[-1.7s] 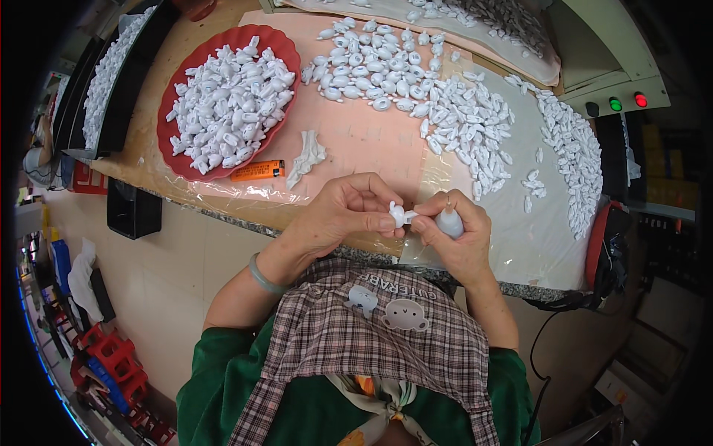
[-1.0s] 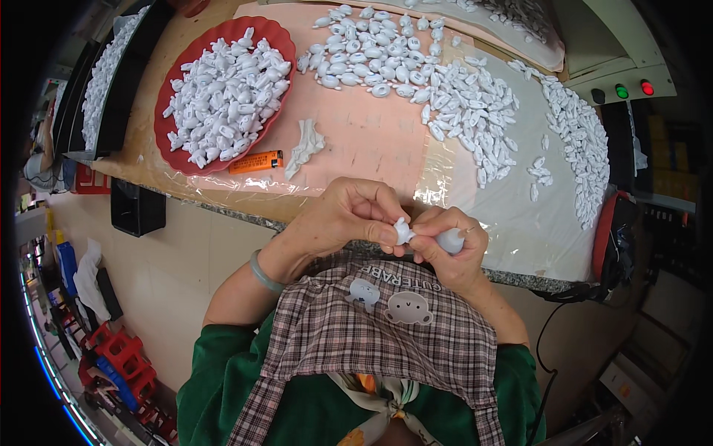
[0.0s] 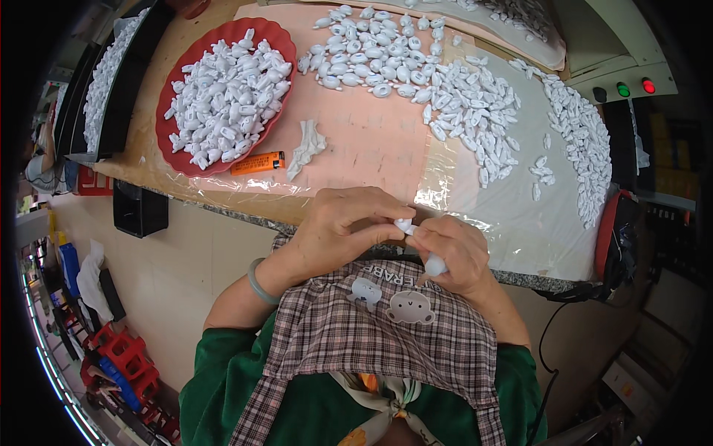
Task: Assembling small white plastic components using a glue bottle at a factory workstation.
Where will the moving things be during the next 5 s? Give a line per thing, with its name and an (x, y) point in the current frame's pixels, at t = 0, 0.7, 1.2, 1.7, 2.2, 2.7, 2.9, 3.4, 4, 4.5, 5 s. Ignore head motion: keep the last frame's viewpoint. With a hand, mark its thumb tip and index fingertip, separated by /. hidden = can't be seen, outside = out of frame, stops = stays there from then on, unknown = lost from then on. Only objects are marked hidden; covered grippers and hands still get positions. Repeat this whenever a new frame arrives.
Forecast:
translucent glue bottle: (436, 265) (429, 269) (441, 255) (450, 247) (450, 242) (467, 229) (471, 215) (501, 201) (493, 220) stops
rounded white plastic body: (402, 224) (403, 230) (402, 220) (304, 142) hidden hidden hidden hidden hidden hidden hidden
slim white plastic piece: (411, 230) (410, 233) (413, 229) (321, 144) hidden hidden hidden hidden hidden hidden hidden
rounded white plastic body: (381, 90) (381, 90) (381, 90) (381, 90) (380, 88) (391, 112) (402, 151) (405, 182) (410, 194) (409, 195) (410, 205)
left hand: (395, 233)/(407, 212) (397, 237)/(408, 216) (395, 228)/(407, 207) (302, 152)/(300, 130) (367, 103)/(373, 83) (390, 115)/(395, 96) (399, 166)/(409, 139) (390, 182)/(408, 170) (392, 194)/(409, 180) (391, 195)/(410, 183) (400, 206)/(414, 192)
right hand: (412, 238)/(420, 230) (404, 249)/(418, 235) (404, 238)/(420, 225) (421, 228)/(435, 220) (423, 224)/(436, 215) (434, 221)/(450, 209) (464, 214)/(474, 191) (495, 204)/(509, 177) (498, 232)/(510, 191) (484, 226)/(498, 197) (489, 227)/(500, 199)

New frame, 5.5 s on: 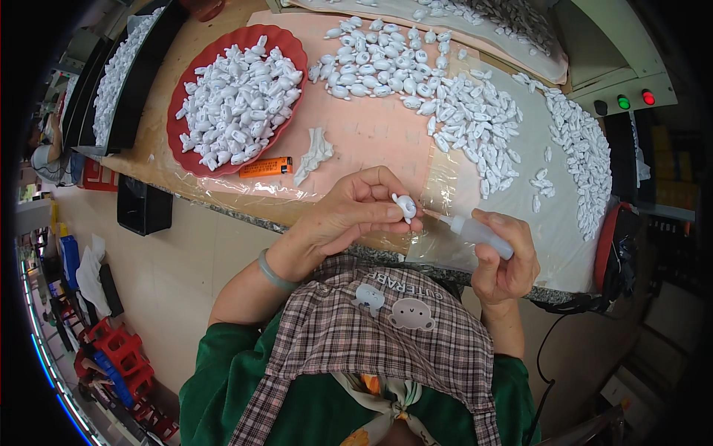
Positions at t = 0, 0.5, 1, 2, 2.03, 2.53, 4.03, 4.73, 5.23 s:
translucent glue bottle: (482, 235) (520, 210) (506, 203) (467, 226) (465, 225) (458, 249) (454, 266) (466, 242) (460, 240)
rounded white plastic body: (405, 206) (405, 200) (407, 206) (414, 214) (414, 215) (411, 238) (409, 242) (244, 112) hidden
slim white plastic piece: (483, 190) (483, 189) (483, 188) (429, 219) (428, 219) (420, 243) (417, 246) (259, 110) hidden
left hand: (399, 210)/(406, 195) (397, 202)/(400, 192) (399, 208)/(403, 196) (407, 220)/(416, 206) (408, 221)/(417, 207) (406, 246)/(414, 230) (403, 250)/(413, 232) (255, 128)/(253, 104) (405, 111)/(415, 99)
right hand: (478, 245)/(498, 215) (521, 214)/(530, 191) (505, 199)/(506, 187) (434, 225)/(439, 216) (433, 225)/(439, 216) (424, 245)/(430, 239) (422, 250)/(429, 243) (438, 234)/(447, 220) (432, 230)/(443, 221)

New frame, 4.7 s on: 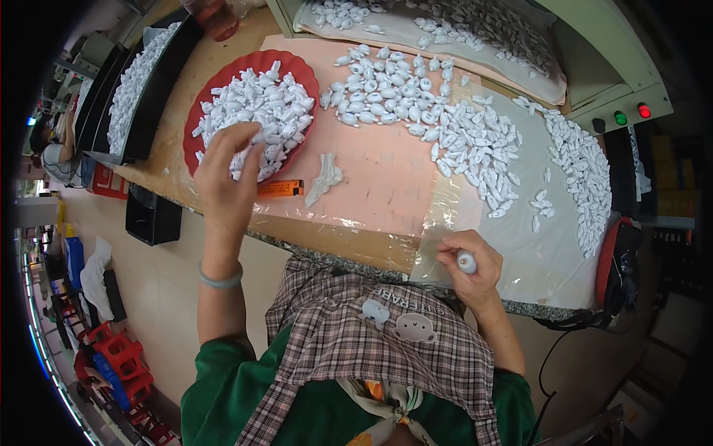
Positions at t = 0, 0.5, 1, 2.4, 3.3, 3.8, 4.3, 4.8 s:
translucent glue bottle: (466, 261) (460, 260) (468, 255) (492, 250) (488, 250) (488, 251) (488, 256) (482, 258)
rounded white plastic body: (416, 129) (416, 135) (417, 141) (418, 228) (420, 232) (421, 236) (418, 238) (413, 229)
left hand: (267, 151)/(266, 129) (408, 137)/(418, 125) (414, 149)/(421, 132) (407, 234)/(422, 209) (409, 238)/(426, 215) (411, 242)/(425, 221) (412, 246)/(422, 226) (411, 240)/(411, 222)
right hand: (439, 253)/(447, 240) (433, 250)/(443, 242) (440, 249)/(453, 235) (500, 260)/(510, 218) (495, 257)/(503, 223) (495, 256)/(501, 223) (490, 267)/(505, 231) (475, 268)/(500, 237)

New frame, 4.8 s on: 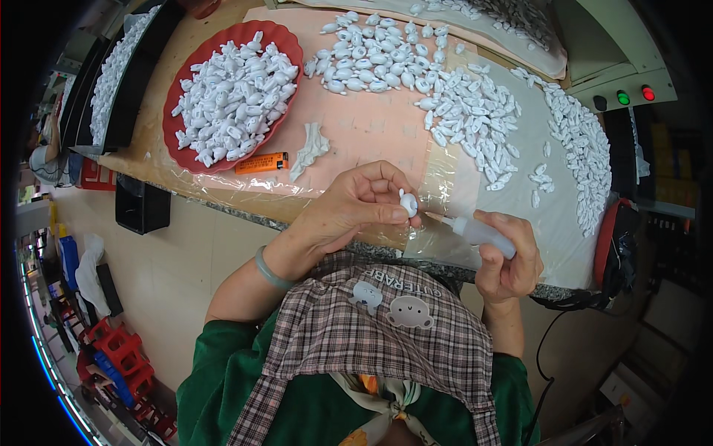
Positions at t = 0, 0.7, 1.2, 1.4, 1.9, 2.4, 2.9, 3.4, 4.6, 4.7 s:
translucent glue bottle: (483, 235) (533, 198) (505, 203) (495, 205) (478, 230) (466, 237) (465, 260) (462, 262) (465, 245) (465, 243)
rounded white plastic body: (408, 203) (402, 201) (403, 204) (408, 206) (415, 211) (416, 223) (415, 245) (414, 246) (395, 211) (390, 203)
slim white plastic piece: (495, 185) (495, 185) (476, 198) (466, 205) (445, 219) (429, 228) (427, 251) (426, 250) (410, 216) (405, 210)
left hand: (406, 215)/(405, 195) (398, 212)/(403, 191) (398, 215)/(407, 193) (402, 219)/(413, 197) (408, 219)/(421, 201) (410, 234)/(421, 211) (409, 257)/(420, 236) (409, 259)/(419, 238) (389, 221)/(400, 198) (381, 213)/(390, 190)
right hand: (475, 245)/(502, 213) (516, 189)/(527, 175) (502, 201)/(506, 187) (493, 205)/(497, 188) (447, 223)/(451, 211) (431, 232)/(437, 224) (425, 256)/(434, 248) (422, 256)/(434, 249) (429, 235)/(446, 211) (430, 233)/(446, 211)

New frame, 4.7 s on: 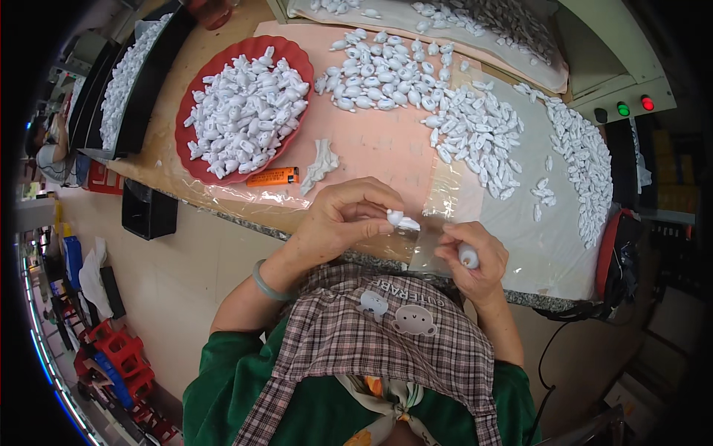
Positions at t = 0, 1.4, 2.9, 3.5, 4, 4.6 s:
translucent glue bottle: (468, 255) (476, 249) (457, 231) (498, 233) (492, 244) (490, 243)
left hand: (387, 227)/(396, 204) (392, 126)/(399, 119) (420, 220)/(434, 204) (403, 219)/(420, 202) (405, 222)/(423, 208) (408, 227)/(424, 213)
right hand: (434, 246)/(449, 225) (452, 238)/(456, 228) (457, 230)/(457, 212) (510, 237)/(511, 200) (499, 253)/(508, 217) (493, 247)/(500, 220)

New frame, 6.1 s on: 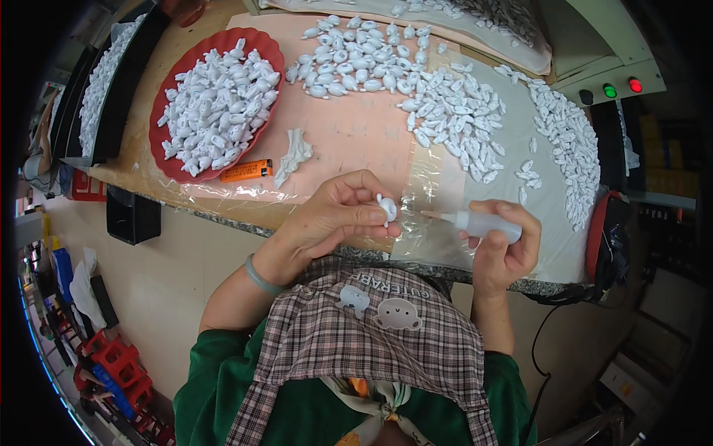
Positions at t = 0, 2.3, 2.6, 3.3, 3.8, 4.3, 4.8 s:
translucent glue bottle: (489, 225) (447, 241) (442, 252) (455, 254) (451, 266) (435, 264) (444, 231)
rounded white plastic body: (387, 207) (398, 226) (394, 238) (407, 243) (404, 251) (392, 240) (388, 216)
slim white plastic piece: hidden (413, 231) (408, 244) (422, 246) (419, 254) (402, 244) (401, 224)
left hand: (385, 214)/(388, 202) (393, 242)/(399, 221) (391, 255)/(397, 235) (398, 261)/(405, 240) (396, 267)/(403, 247) (389, 253)/(398, 234) (384, 229)/(393, 206)
right hand: (492, 235)/(501, 203) (415, 235)/(417, 226) (410, 248)/(415, 241) (421, 247)/(427, 242) (419, 253)/(423, 249) (404, 247)/(410, 239) (413, 230)/(416, 212)

